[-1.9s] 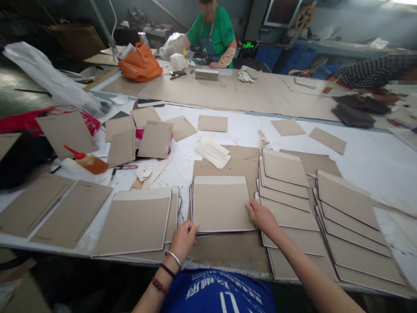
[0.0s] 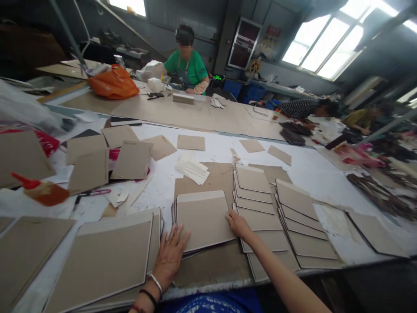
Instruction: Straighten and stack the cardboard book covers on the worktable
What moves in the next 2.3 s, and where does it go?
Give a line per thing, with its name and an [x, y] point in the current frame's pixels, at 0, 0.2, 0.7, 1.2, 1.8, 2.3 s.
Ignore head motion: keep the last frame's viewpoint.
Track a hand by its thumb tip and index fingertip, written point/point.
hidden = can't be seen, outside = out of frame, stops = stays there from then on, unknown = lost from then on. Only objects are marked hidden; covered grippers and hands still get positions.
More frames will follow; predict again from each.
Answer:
left hand: [179, 246]/[190, 233] [178, 246]/[190, 233] [176, 247]/[190, 233] [179, 238]/[184, 226] [196, 236]/[193, 229] [207, 227]/[201, 222]

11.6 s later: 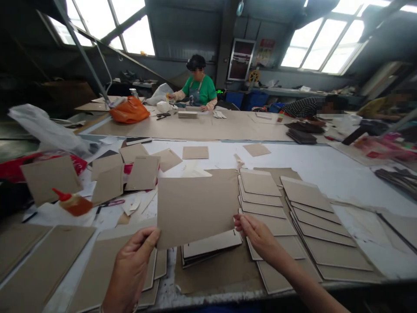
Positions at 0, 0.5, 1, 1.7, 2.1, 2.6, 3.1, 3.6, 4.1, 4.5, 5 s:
brown cardboard cover panel: [197, 209] [208, 223] [209, 226] stops
left hand: [159, 233]/[160, 232] [184, 235]/[183, 243] [187, 237]/[186, 245] [188, 237]/[186, 246] stops
right hand: [240, 218]/[232, 221] [238, 226]/[241, 230] [237, 229]/[238, 232] stops

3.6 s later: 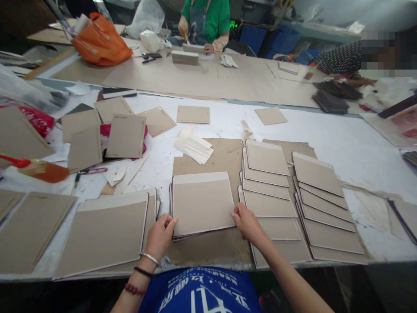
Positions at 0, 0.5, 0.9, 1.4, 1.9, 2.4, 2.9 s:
left hand: [176, 219]/[173, 227] [174, 218]/[172, 225] [175, 218]/[173, 226] [176, 218]/[172, 226] [176, 217]/[172, 226] [173, 225]/[196, 213] [178, 224]/[197, 212]
right hand: [234, 213]/[235, 214] [234, 212]/[236, 214] [234, 212]/[236, 214] [234, 213]/[234, 214] [234, 212]/[234, 214] [234, 213]/[234, 214] [204, 204]/[204, 186]

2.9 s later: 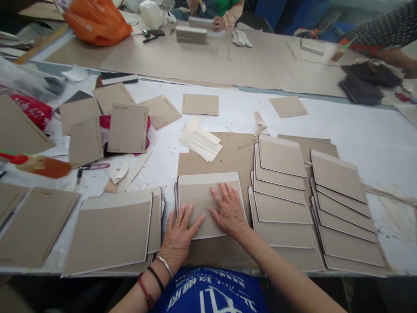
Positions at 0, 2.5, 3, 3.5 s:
brown cardboard cover panel: [209, 209] [297, 188] [351, 168] [353, 161]
pale book cover with two slots: hidden [265, 217] [266, 176] hidden
left hand: [184, 228]/[204, 216] [282, 183]/[263, 175] unknown
right hand: [212, 208]/[213, 188] [337, 210]/[312, 201] [356, 182]/[360, 182] [323, 175]/[320, 180]

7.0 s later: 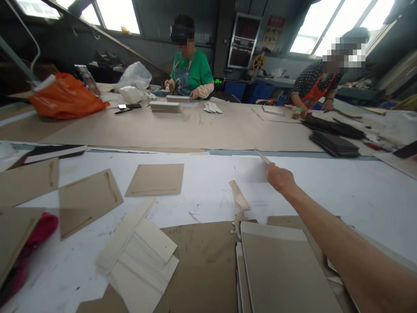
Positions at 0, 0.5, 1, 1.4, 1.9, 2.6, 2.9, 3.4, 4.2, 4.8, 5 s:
brown cardboard cover panel: [266, 162] [309, 302] hidden hidden hidden hidden hidden hidden hidden hidden hidden
right hand: [270, 171]/[271, 170] outside unknown

